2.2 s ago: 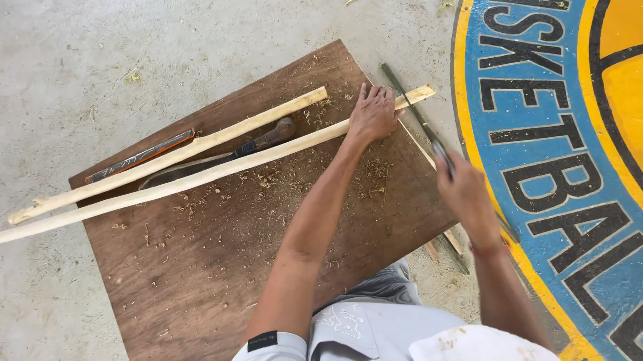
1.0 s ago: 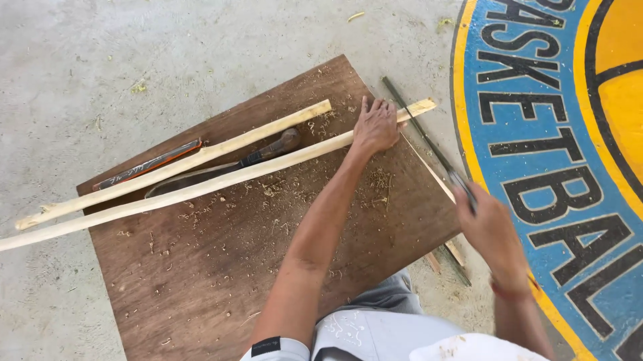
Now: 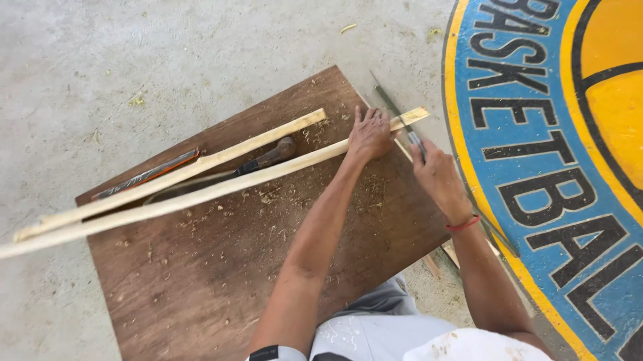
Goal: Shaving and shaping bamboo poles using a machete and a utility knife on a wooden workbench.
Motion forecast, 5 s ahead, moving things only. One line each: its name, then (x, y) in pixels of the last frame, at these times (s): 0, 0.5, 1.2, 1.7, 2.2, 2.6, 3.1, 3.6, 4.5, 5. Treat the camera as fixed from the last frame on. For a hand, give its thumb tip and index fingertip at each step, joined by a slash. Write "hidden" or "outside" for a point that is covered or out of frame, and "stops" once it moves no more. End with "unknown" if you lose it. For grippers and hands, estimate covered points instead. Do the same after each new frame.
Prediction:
long pale peeled pole: (213, 192) (215, 196) (215, 194) (213, 194) (215, 190) (220, 190) (219, 175) (217, 181) stops
hand saw with grey and black handle: (404, 122) (405, 118) (407, 119) (444, 175) (405, 121) (411, 121) (400, 107) (421, 137) (433, 154) (409, 123)
right hand: (415, 143)/(419, 148) (419, 143)/(423, 144) (419, 144)/(423, 148) (467, 207)/(467, 209) (418, 143)/(423, 147) (423, 138)/(426, 138) (413, 128)/(417, 135) (437, 160)/(439, 160) (454, 181)/(456, 191) (422, 143)/(427, 152)

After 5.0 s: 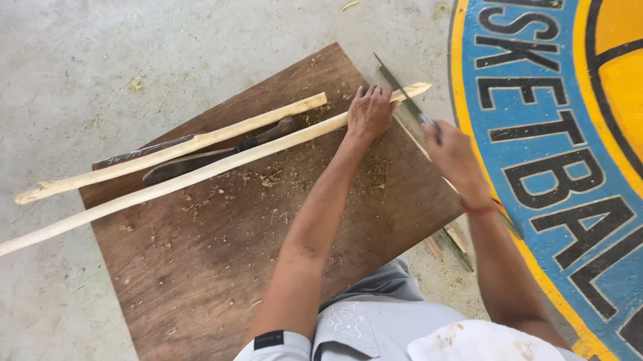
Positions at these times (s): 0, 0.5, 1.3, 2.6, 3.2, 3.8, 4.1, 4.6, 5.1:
hand saw with grey and black handle: (413, 104) (406, 92) (418, 105) (463, 154) (407, 88) (404, 93) (445, 150) (408, 95) (409, 93)
right hand: (426, 125)/(431, 134) (419, 115)/(422, 125) (427, 129)/(431, 132) (493, 186)/(495, 175) (420, 112)/(424, 109) (420, 111)/(424, 109) (463, 173)/(464, 164) (420, 117)/(423, 115) (421, 115)/(425, 118)

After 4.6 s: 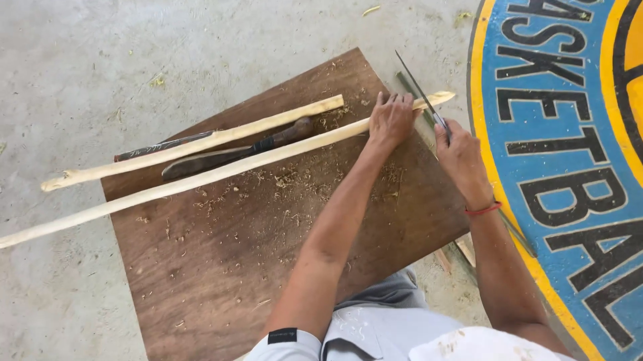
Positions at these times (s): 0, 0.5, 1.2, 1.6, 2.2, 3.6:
long pale peeled pole: (235, 167) (235, 165) (239, 169) (236, 169) (236, 167) (225, 178)
hand saw with grey and black handle: (427, 102) (428, 100) (437, 115) (435, 114) (466, 160) (423, 107)
right hand: (438, 125)/(441, 124) (440, 123)/(443, 126) (449, 138)/(452, 140) (447, 139)/(451, 137) (487, 192)/(488, 186) (439, 133)/(439, 132)

